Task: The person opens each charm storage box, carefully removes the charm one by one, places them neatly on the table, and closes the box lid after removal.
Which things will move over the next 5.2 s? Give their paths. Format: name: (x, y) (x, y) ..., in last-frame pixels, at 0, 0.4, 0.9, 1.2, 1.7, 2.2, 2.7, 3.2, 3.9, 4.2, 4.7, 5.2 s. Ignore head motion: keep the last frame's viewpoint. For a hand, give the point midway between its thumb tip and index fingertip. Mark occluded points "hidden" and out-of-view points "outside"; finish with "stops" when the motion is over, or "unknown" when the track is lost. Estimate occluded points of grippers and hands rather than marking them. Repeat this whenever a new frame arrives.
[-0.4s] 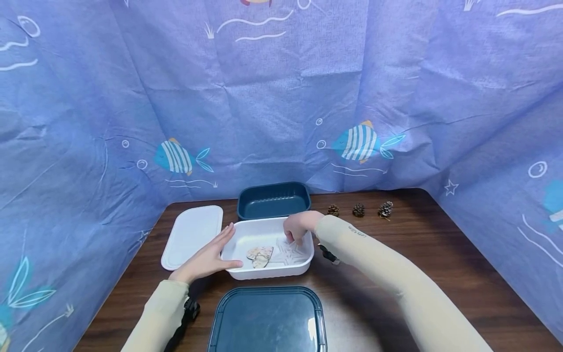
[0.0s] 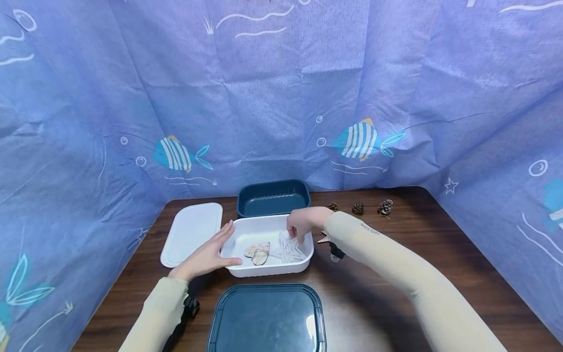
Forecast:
white cut-out star ornament: (289, 248) (290, 244) (293, 227) (300, 216) (331, 209) (360, 205) (375, 207) (379, 223) (375, 233) stops
right hand: (297, 245) (298, 237) (303, 222) (310, 215) (345, 209) (375, 210) (389, 216) (394, 231) (388, 241) (387, 243) stops

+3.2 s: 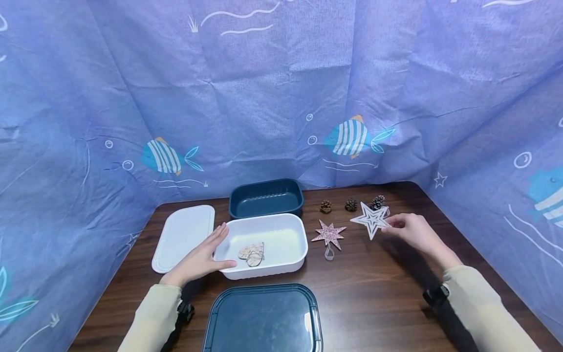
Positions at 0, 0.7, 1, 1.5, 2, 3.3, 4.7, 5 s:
white cut-out star ornament: (371, 220) (368, 229) stops
right hand: (386, 227) (381, 237) (379, 239) (378, 241) (379, 242) (377, 242) (380, 238) (382, 231)

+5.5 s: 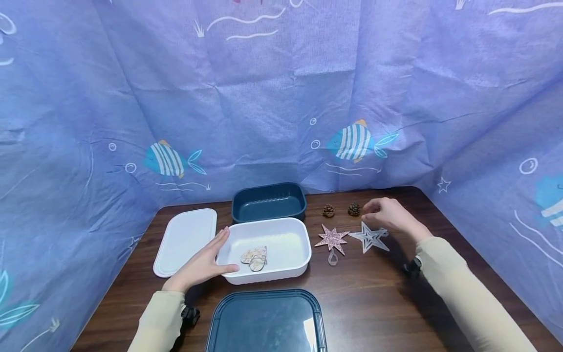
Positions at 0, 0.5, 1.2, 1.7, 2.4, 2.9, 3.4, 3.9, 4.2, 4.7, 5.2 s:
floral heart ornament: (254, 257) (254, 257) (254, 257) (254, 257) (254, 257) (255, 259) (258, 260) (262, 261) (263, 259) (264, 258) (261, 244)
right hand: (365, 214) (331, 198) (275, 205) (248, 233) (241, 257) (246, 263) (250, 265) (253, 263) (254, 259) (253, 254) (252, 240)

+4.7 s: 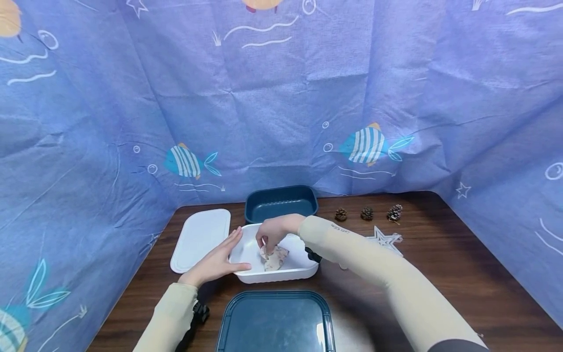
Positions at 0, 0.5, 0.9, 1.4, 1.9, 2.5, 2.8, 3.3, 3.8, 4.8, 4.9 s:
floral heart ornament: (275, 258) (272, 244) (270, 220) (288, 206) (316, 189) (352, 175) (373, 172) (394, 173) (409, 177) (432, 210) (432, 215)
right hand: (265, 254) (263, 240) (261, 215) (282, 199) (311, 181) (351, 167) (375, 163) (399, 162) (418, 165) (443, 203) (444, 208)

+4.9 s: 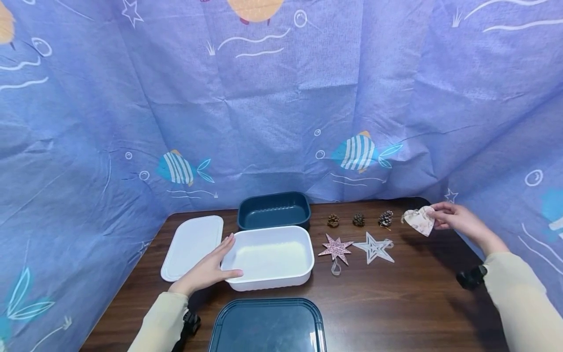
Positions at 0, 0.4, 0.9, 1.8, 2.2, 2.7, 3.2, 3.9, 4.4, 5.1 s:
floral heart ornament: (421, 220) (422, 232) (420, 241) stops
right hand: (432, 213) (433, 226) (431, 235) (435, 240) (436, 240) (436, 241) (436, 241) (435, 243) (436, 234) (370, 245)

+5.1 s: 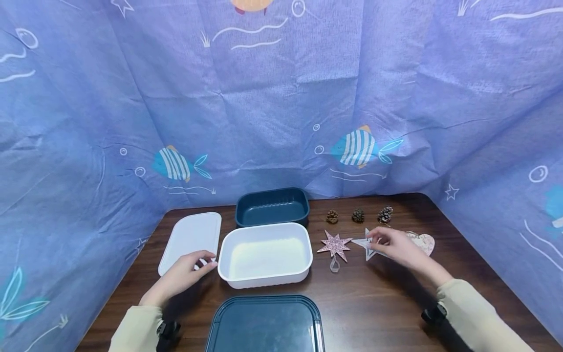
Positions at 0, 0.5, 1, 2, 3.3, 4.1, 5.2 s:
dark teal box lid: (266, 327) (266, 327) (266, 327) (262, 328) (250, 318) (248, 246) (261, 163)
left hand: (216, 263) (221, 295) (227, 301) (227, 304) (215, 290) (214, 219) (215, 179)
right hand: (370, 243) (338, 280) (323, 308) (319, 323) (309, 302) (313, 232) (311, 170)

